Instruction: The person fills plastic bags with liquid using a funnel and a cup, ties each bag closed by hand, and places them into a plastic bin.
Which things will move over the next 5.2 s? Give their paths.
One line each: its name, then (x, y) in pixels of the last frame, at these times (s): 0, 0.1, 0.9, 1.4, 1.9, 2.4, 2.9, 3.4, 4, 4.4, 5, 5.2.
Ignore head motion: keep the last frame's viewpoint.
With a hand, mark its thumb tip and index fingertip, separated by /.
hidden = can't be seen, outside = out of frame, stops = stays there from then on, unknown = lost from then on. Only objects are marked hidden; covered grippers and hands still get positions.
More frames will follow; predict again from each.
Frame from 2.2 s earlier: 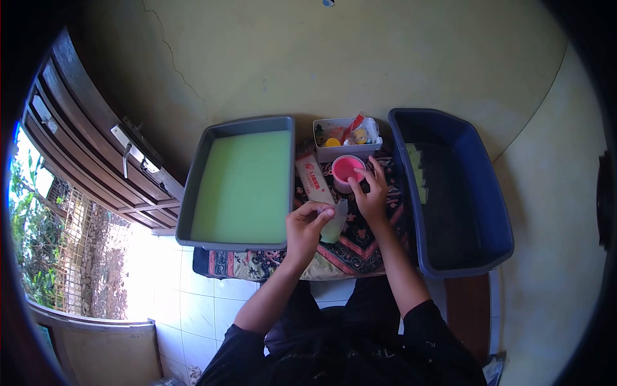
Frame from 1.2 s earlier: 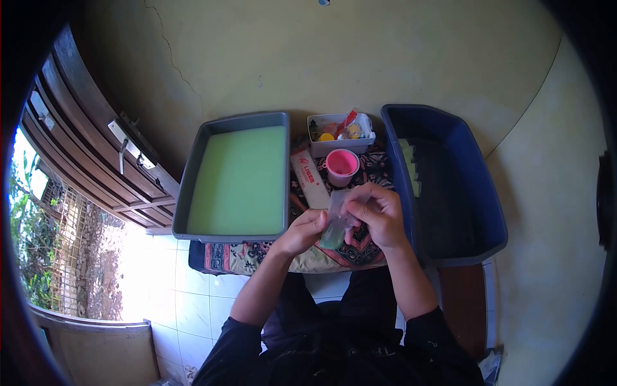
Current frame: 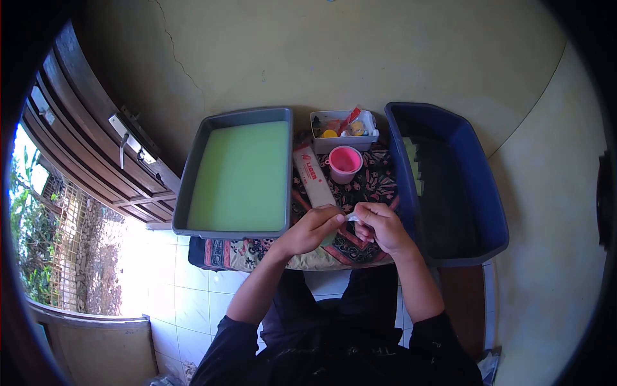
small plastic bag of green liquid: (330, 236) (333, 234) (335, 227) (336, 228) (334, 225) (337, 226) (341, 228) (345, 240) (339, 249) (339, 237) stops
left hand: (341, 217)/(343, 224) (341, 217)/(343, 220) (345, 227)/(346, 220) (343, 230)/(343, 222) (347, 222)/(347, 213) (347, 224)/(345, 217) (350, 219)/(348, 213) (347, 219)/(350, 217) (344, 229)/(341, 223) (340, 218)/(337, 216) (342, 218)/(342, 216) (345, 219)/(343, 217)
right hand: (355, 208)/(359, 224) (360, 204)/(362, 221) (349, 213)/(353, 214) (348, 220)/(352, 222) (352, 216)/(355, 218) (351, 227)/(355, 224) (355, 221)/(357, 216) (355, 224)/(355, 223) (350, 227)/(352, 219) (344, 221)/(346, 210) (348, 217)/(352, 205) (347, 219)/(352, 205)

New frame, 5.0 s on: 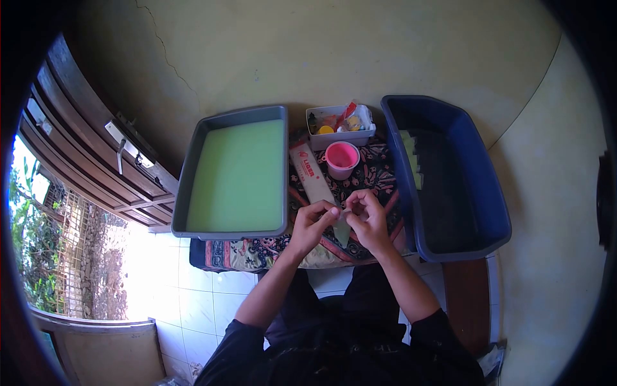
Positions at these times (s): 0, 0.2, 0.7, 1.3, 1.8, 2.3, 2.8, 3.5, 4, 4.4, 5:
small plastic bag of green liquid: (341, 231) (341, 234) (342, 234) (337, 236) (334, 239) (341, 243) (337, 250) (332, 233) (329, 232) (341, 235) (337, 234)
left hand: (340, 214)/(340, 213) (342, 216)/(340, 213) (340, 216)/(337, 208) (338, 221)/(338, 214) (337, 225)/(336, 222) (344, 234)/(344, 222) (346, 238)/(342, 228) (345, 233)/(344, 224) (344, 230)/(339, 224) (343, 228)/(340, 221) (346, 230)/(344, 222)
right hand: (345, 214)/(349, 201) (345, 215)/(348, 202) (343, 218)/(347, 210) (345, 218)/(340, 214) (343, 225)/(344, 224) (345, 229)/(349, 228) (346, 230)/(347, 235) (356, 220)/(361, 234) (357, 217)/(360, 230) (354, 216)/(355, 228) (342, 222)/(356, 237)

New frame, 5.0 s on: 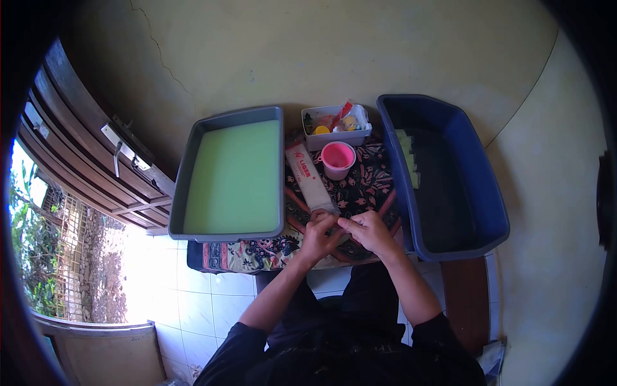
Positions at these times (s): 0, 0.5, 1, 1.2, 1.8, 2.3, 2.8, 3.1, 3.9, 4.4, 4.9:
small plastic bag of green liquid: (334, 234) (336, 238) (338, 236) (341, 219) (342, 214) (347, 213) (394, 225) (431, 218) (421, 198) (420, 194) (415, 195)
left hand: (343, 230)/(341, 222) (342, 229)/(336, 226) (342, 218)/(338, 218) (332, 198)/(331, 197) (336, 209)/(330, 196) (333, 207)/(331, 197) (376, 215)/(375, 205) (419, 219)/(416, 201) (410, 187)/(404, 182) stops
right hand: (339, 222)/(353, 237) (340, 217)/(348, 239) (349, 212)/(350, 232) (349, 210)/(352, 205) (341, 227)/(344, 217) (353, 219)/(348, 221) (404, 234)/(400, 213) (444, 223)/(434, 207) (424, 199)/(422, 201) (428, 199)/(425, 192) (423, 203)/(419, 197)

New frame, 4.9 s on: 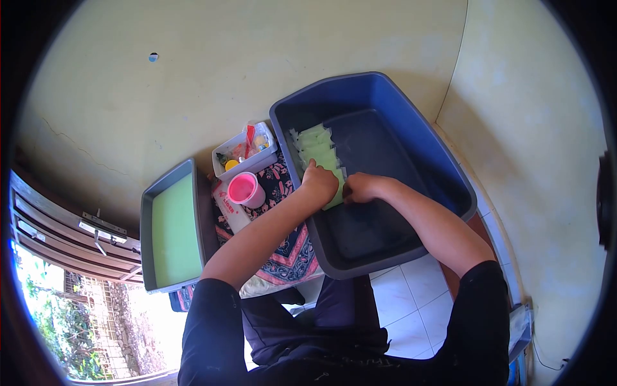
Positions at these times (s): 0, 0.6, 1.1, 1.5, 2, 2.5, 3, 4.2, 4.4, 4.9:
empty clear plastic bag: hidden hidden hidden hidden hidden hidden (245, 259) (241, 270) stops
left hand: (324, 189)/(322, 188) (307, 188)/(304, 182) (249, 249)/(250, 245) (241, 255)/(235, 251) (244, 252)/(240, 248) (244, 252)/(240, 248) (249, 253)/(250, 241) (243, 273)/(235, 270) (222, 264)/(218, 251) (226, 255)/(229, 253)
right hand: (347, 203)/(345, 196) (354, 186)/(351, 175) (289, 246)/(285, 232) (246, 272)/(243, 266) (253, 250)/(252, 244) (251, 246)/(255, 243) (253, 262)/(252, 259) (252, 255)/(251, 255) (248, 255)/(248, 254) (240, 225)/(241, 219)

